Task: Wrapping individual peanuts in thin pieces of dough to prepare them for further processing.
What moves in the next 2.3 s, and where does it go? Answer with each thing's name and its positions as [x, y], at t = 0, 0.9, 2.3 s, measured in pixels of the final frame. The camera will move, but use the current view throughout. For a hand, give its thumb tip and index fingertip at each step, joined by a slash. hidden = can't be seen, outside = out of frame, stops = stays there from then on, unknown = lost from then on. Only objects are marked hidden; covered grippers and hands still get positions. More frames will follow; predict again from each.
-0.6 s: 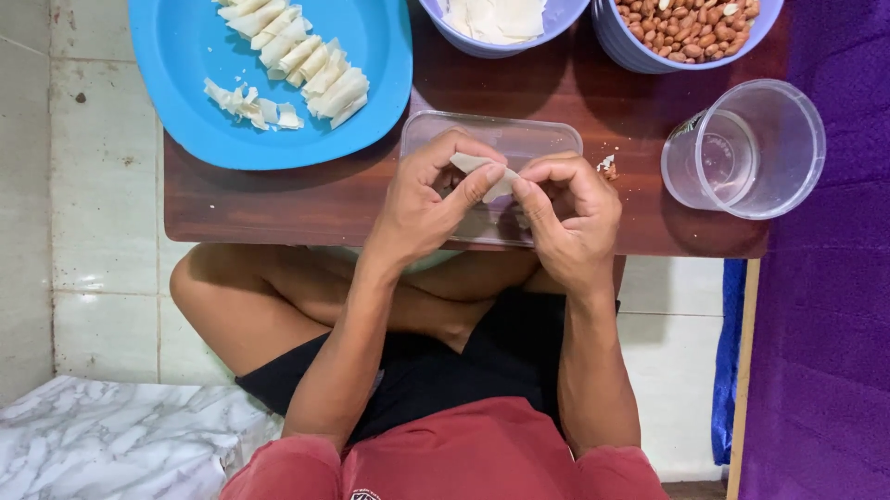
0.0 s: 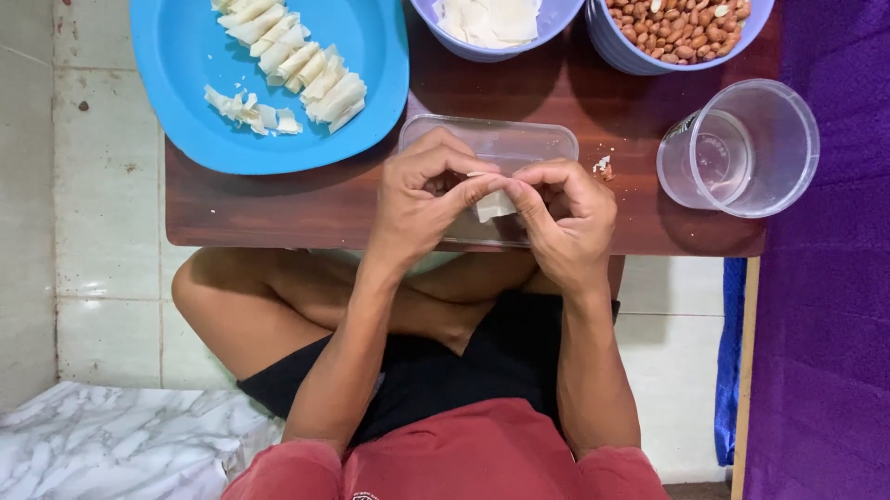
thin white dough piece: [492, 197] [493, 187] [504, 169]
left hand: [501, 183]/[498, 170] [494, 166]/[487, 187] [505, 181]/[488, 197]
right hand: [510, 183]/[517, 182] [502, 179]/[497, 178] [521, 179]/[515, 192]

